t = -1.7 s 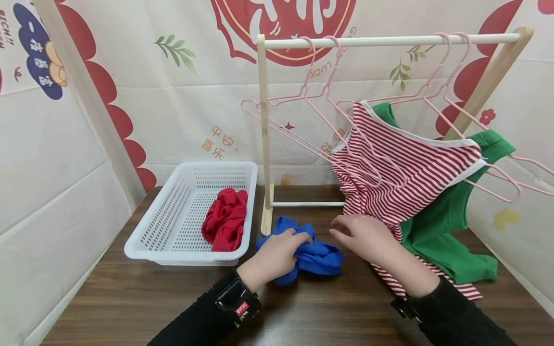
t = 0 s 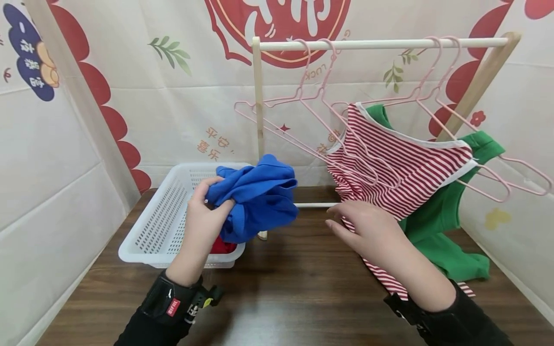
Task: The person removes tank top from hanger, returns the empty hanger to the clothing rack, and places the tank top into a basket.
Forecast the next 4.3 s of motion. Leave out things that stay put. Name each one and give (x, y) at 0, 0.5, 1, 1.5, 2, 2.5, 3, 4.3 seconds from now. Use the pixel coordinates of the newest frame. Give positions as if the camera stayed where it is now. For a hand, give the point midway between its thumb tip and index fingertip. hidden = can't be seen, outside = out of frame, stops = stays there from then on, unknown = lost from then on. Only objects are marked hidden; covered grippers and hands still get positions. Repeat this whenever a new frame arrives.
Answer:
blue tank top: (255, 198) (223, 198) (198, 208) (188, 216) (189, 220) (193, 222) (197, 223) (182, 223)
left hand: (239, 188) (206, 190) (179, 197) (167, 203) (169, 209) (181, 213) (204, 205) (271, 189)
right hand: (337, 219) (335, 222) (333, 223) (332, 225) (332, 226) (332, 228) (332, 225) (334, 208)

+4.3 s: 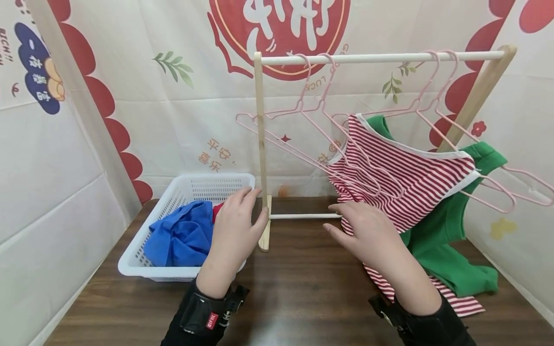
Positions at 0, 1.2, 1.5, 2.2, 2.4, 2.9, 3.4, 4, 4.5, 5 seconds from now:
red and white striped tank top: (393, 190) (393, 190) (393, 190) (393, 190) (393, 190) (384, 193) (382, 193) (379, 193) stops
pink wire hanger: (417, 111) (417, 111) (417, 111) (417, 111) (417, 111) (415, 110) (412, 111) (408, 111) (405, 111) (397, 105)
left hand: (273, 199) (276, 203) (276, 204) (289, 213) (293, 217) stops
right hand: (336, 218) (377, 201) (414, 187) (467, 170) (477, 166) (477, 168) (468, 174) (462, 183) (453, 169) (451, 172)

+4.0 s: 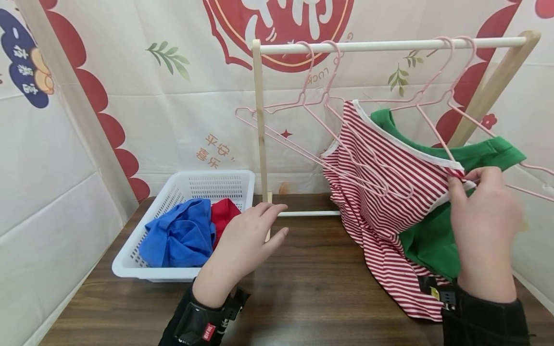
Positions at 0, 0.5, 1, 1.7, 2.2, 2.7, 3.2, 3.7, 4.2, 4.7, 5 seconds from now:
red and white striped tank top: (385, 192) (384, 192) (382, 192) (379, 197) (374, 204) (369, 208) (367, 214) (368, 220) (366, 225) (360, 229) (354, 232)
pink wire hanger: (416, 105) (413, 104) (405, 98) (407, 105) (391, 116) (381, 132) (363, 145) (350, 163) (338, 173) (330, 177) (322, 180)
right hand: (473, 181) (464, 166) (462, 170) (479, 169) (466, 174) (451, 185) (434, 197) (428, 204) (418, 210) (411, 213) (404, 214)

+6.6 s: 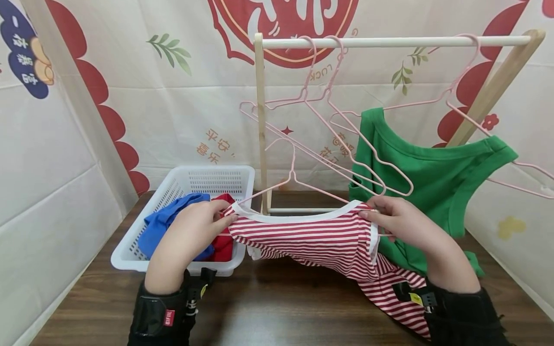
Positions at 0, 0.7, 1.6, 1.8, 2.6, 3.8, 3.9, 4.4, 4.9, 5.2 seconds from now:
red and white striped tank top: (333, 243) (337, 243) (341, 246) (342, 246) (344, 243) (346, 239) stops
pink wire hanger: (292, 180) (304, 173) (340, 187) (344, 185) (361, 181) (373, 173) stops
left hand: (243, 214) (244, 204) (266, 209) (273, 205) (261, 204) (254, 198) (254, 197) (254, 198) (249, 196) (249, 194)
right hand: (370, 215) (384, 210) (386, 207) (391, 203) (407, 198) (416, 194) stops

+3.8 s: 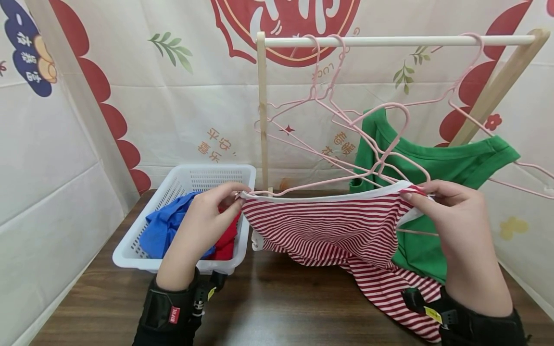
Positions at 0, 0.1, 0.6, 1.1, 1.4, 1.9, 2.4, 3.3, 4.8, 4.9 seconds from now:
red and white striped tank top: (348, 237) (348, 237) (348, 238) (347, 238) (348, 238) (365, 247) (363, 260) stops
pink wire hanger: (375, 172) (375, 172) (372, 176) (372, 176) (372, 176) (389, 163) (372, 171) (359, 172) (317, 149) (315, 149)
left hand: (256, 196) (256, 196) (256, 197) (250, 194) (251, 193) (242, 189) (256, 194) (260, 195) (215, 177) (213, 176)
right hand: (418, 193) (418, 193) (417, 193) (418, 192) (418, 192) (428, 186) (414, 191) (397, 193) (425, 185) (427, 185)

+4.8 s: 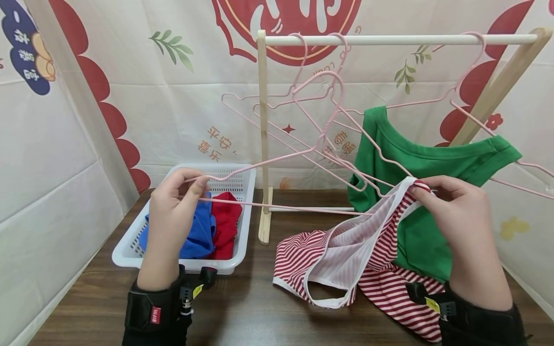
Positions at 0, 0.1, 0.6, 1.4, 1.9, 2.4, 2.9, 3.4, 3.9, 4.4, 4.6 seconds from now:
red and white striped tank top: (364, 259) (363, 259) (365, 263) (362, 282) stops
pink wire hanger: (317, 149) (315, 149) (307, 145) (307, 145) (316, 146) (329, 148) (333, 143) (338, 142) (350, 146) (383, 137) (420, 125)
left hand: (215, 176) (212, 175) (202, 175) (202, 174) (207, 175) (212, 177) (215, 179) (216, 178) (221, 180) (236, 197) (250, 204)
right hand: (426, 185) (428, 185) (426, 188) (427, 187) (418, 188) (401, 196) (418, 189) (419, 189) (430, 199) (461, 200) (484, 195)

